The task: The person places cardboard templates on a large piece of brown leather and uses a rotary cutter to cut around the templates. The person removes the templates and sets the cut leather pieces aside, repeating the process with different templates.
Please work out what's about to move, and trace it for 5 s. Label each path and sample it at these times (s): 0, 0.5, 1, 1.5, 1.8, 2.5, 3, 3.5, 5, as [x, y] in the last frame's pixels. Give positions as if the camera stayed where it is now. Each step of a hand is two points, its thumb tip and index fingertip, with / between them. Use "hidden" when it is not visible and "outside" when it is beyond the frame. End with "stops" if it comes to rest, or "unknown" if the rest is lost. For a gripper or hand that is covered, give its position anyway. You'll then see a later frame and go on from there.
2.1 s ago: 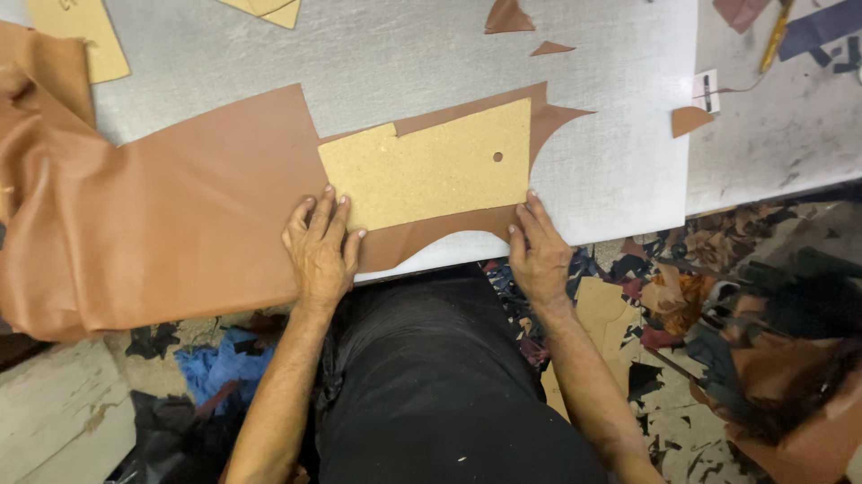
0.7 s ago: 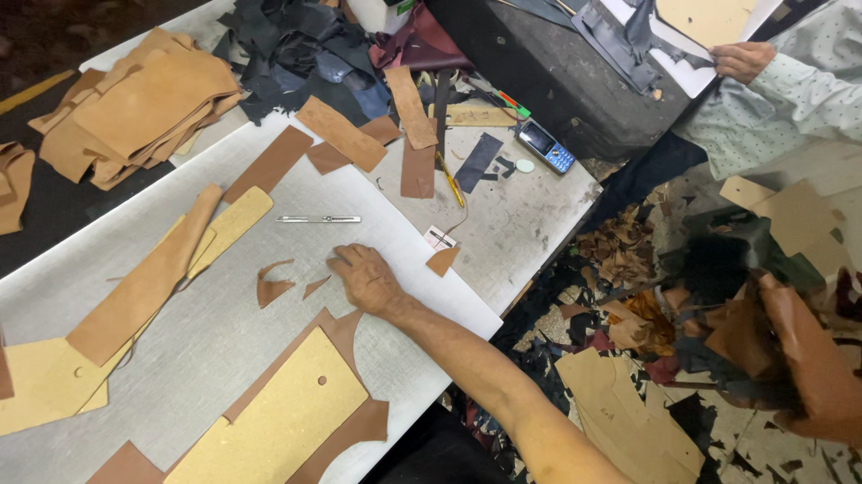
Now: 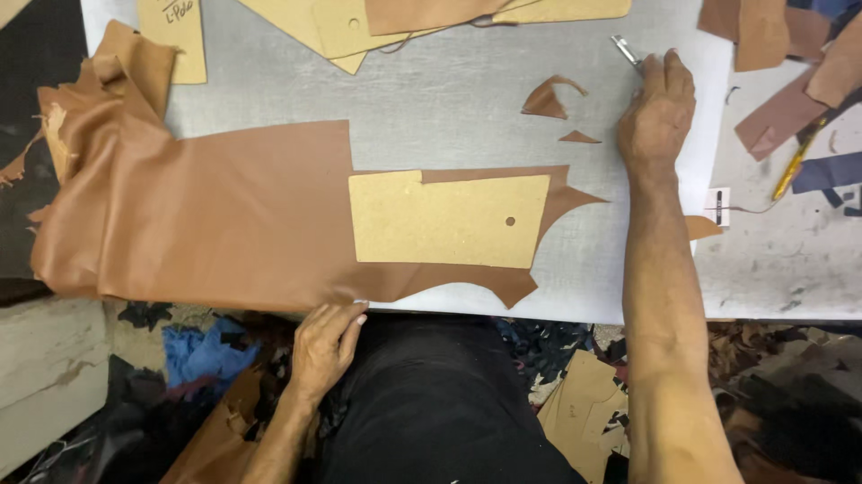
metal cutting knife: [629, 54] [662, 197] [554, 258] [385, 175] [390, 178] [444, 201] [451, 195] [593, 189] [374, 216]
left hand: [360, 316]/[362, 304] [273, 281]/[273, 269] [418, 293]/[424, 268] [436, 254]/[425, 210] [435, 257]/[424, 213] [428, 256]/[425, 184] [433, 263]/[426, 186] [424, 262]/[414, 193] [428, 183]/[443, 187]
right hand: [647, 96]/[651, 65] [654, 199]/[668, 183] [554, 273]/[559, 249] [415, 190]/[393, 170] [422, 199]/[402, 173] [447, 215]/[449, 194] [472, 216]/[461, 197] [615, 199]/[594, 185] [376, 232]/[381, 219]

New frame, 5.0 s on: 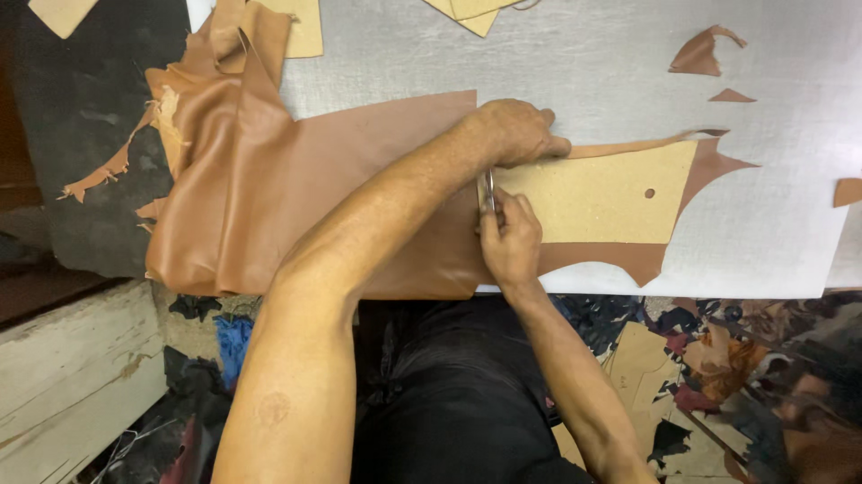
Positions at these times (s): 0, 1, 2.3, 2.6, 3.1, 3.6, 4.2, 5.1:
notched cardboard template: [593, 198] [593, 198] [598, 201] [696, 101] outside stops
metal cutting knife: [489, 192] [502, 256] [744, 150] [745, 141] [658, 63] [673, 291] [706, 268] [769, 214]
large brown leather hide: [303, 188] [303, 188] [303, 188] [303, 188] [303, 188] [303, 188] [340, 201] [473, 210]
notched brown leather panel: hidden hidden hidden [623, 175] [575, 208] [562, 114] outside outside
hooked leather scrap: [699, 52] [699, 52] [699, 52] [699, 52] [674, 53] hidden hidden hidden
left hand: [539, 154]/[551, 158] [507, 185]/[565, 173] [523, 182]/[531, 149] [542, 83]/[556, 80] [535, 166]/[522, 142] unknown
right hand: [489, 210]/[493, 195] [520, 276]/[508, 255] [742, 154]/[745, 150] [749, 140]/[752, 134] [669, 68]/[675, 59] [689, 285]/[691, 291] [698, 280]/[711, 278] [755, 228]/[776, 216]

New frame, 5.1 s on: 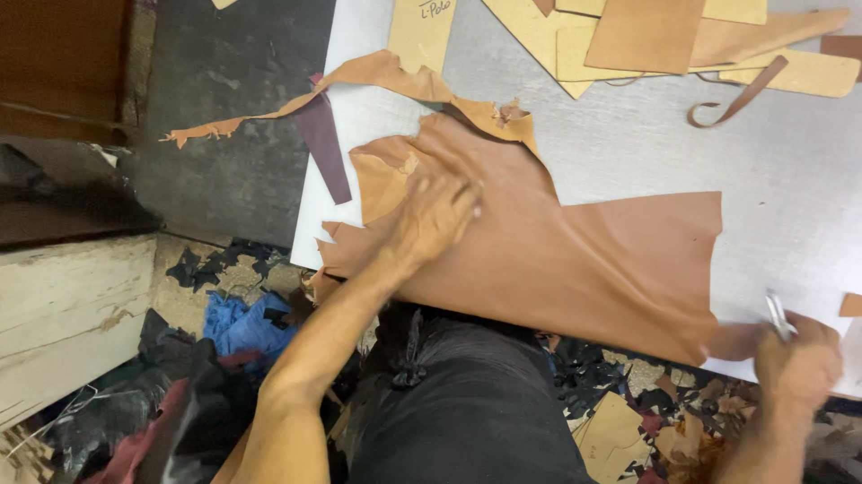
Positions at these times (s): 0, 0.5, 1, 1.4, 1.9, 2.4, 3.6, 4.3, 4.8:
notched cardboard template: [653, 38] [653, 38] [653, 38] [653, 38] [653, 38] [653, 38] [653, 38] [653, 38] outside
metal cutting knife: [780, 316] [703, 252] [734, 220] [748, 338] outside [800, 117] [738, 303] [713, 335] [676, 414]
large brown leather hide: [519, 249] [539, 244] [585, 246] [591, 247] [559, 387] [642, 241] [595, 266] stops
left hand: [474, 211]/[476, 183] [486, 47]/[483, 46] [529, 70]/[544, 47] [609, 197]/[603, 171] [511, 414]/[502, 405] [420, 188]/[410, 194] [498, 257]/[469, 214] [607, 75]/[609, 46] outside
right hand: [765, 326]/[785, 319] [683, 250]/[699, 262] [730, 228]/[745, 221] [741, 336]/[766, 332] [831, 345]/[842, 342] [830, 138]/[835, 108] [726, 295]/[743, 303] [705, 325]/[711, 331] [675, 400]/[681, 405]

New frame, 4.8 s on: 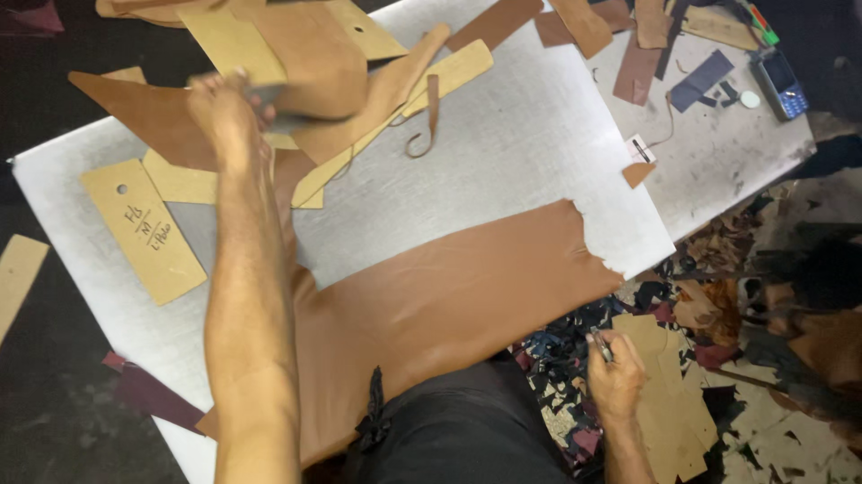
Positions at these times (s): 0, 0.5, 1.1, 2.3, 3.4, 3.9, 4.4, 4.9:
notched cardboard template: [276, 54] [404, 231] [476, 285] [494, 264] stops
metal cutting knife: [602, 347] [643, 315] [562, 320] [576, 294] [560, 193] [521, 219] [565, 230] [586, 310]
left hand: [232, 58]/[220, 65] [450, 160]/[450, 133] [486, 308]/[452, 275] [444, 329]/[425, 302] [561, 285]/[539, 240] [562, 287]/[533, 243] [553, 281]/[544, 224] [556, 283]/[549, 225]
right hand: [593, 336]/[600, 336] [633, 307]/[639, 308] [565, 308]/[560, 291] [570, 284]/[567, 276] [573, 206]/[562, 190] [559, 226]/[539, 214] [571, 244]/[571, 232] [586, 309]/[583, 293]

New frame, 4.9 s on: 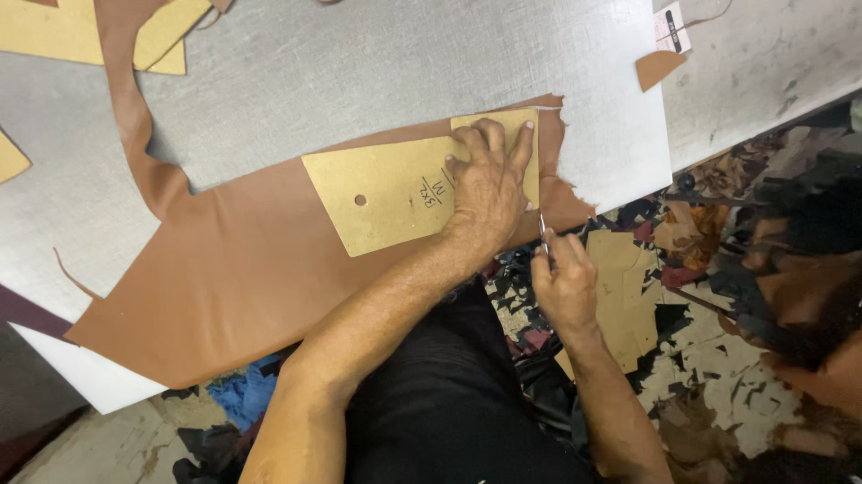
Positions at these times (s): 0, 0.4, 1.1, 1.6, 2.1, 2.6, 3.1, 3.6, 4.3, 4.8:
notched cardboard template: [420, 181] [420, 181] [420, 181] [420, 181] [420, 181] [420, 181] [420, 181] [420, 181] [420, 181] [471, 142]
metal cutting knife: [545, 238] [587, 228] [361, 141] [472, 112] [493, 113] [358, 181] [367, 201] [396, 263] [562, 216] [582, 123]
left hand: [517, 201]/[521, 125] [504, 206]/[489, 140] [431, 220]/[364, 156] [432, 224]/[367, 159] [395, 192]/[376, 150] [374, 140]/[420, 135] [379, 151]/[416, 150] [376, 175]/[428, 134] [349, 215]/[390, 167] [343, 173]/[329, 129]
right hand: [545, 237]/[547, 218] [584, 233]/[582, 214] [406, 155]/[375, 130] [510, 112]/[484, 104] [526, 110]/[511, 99] [357, 187]/[355, 175] [366, 211]/[368, 200] [411, 272]/[398, 256] [599, 235]/[581, 208] [565, 123]/[565, 125]

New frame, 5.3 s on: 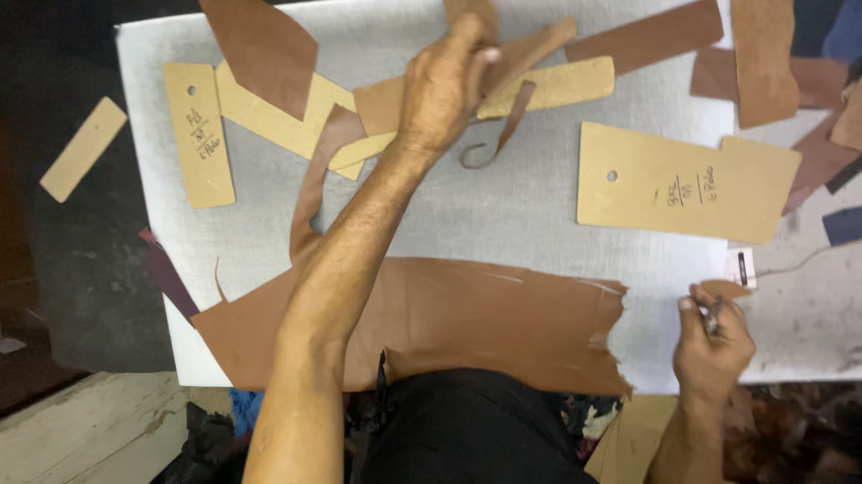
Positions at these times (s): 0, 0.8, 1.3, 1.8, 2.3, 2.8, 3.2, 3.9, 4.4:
notched cardboard template: [684, 186] [684, 186] [684, 186] [684, 186] [684, 186] [684, 186] [684, 186] [670, 190] [664, 174]
metal cutting knife: [707, 316] [576, 300] [598, 328] [586, 333] [584, 293] [650, 129] outside [676, 201] [685, 162]
large brown leather hide: [411, 323] [411, 323] [411, 323] [411, 323] [411, 323] [411, 323] [411, 323] [364, 308] [364, 318]
notched brown leather panel: [471, 27] [492, 309] [498, 317] [514, 311] [492, 321] [495, 308] [547, 3] outside outside
notched brown leather panel: [512, 320] [512, 320] [512, 320] [512, 320] [489, 294] [468, 271] outside hidden hidden
left hand: [485, 59]/[484, 50] [429, 278]/[416, 254] [432, 278]/[419, 240] [503, 324]/[512, 282] [452, 303]/[440, 267] [427, 298]/[421, 291] [444, 15]/outside [382, 292]/[376, 273] [409, 298]/[396, 270]
right hand: [691, 301]/[694, 299] [580, 309]/[592, 284] [588, 305]/[583, 297] [567, 334]/[564, 327] [568, 317]/[583, 293] [563, 287]/[560, 279] outside [682, 226]/[688, 169] [681, 214]/[695, 128]

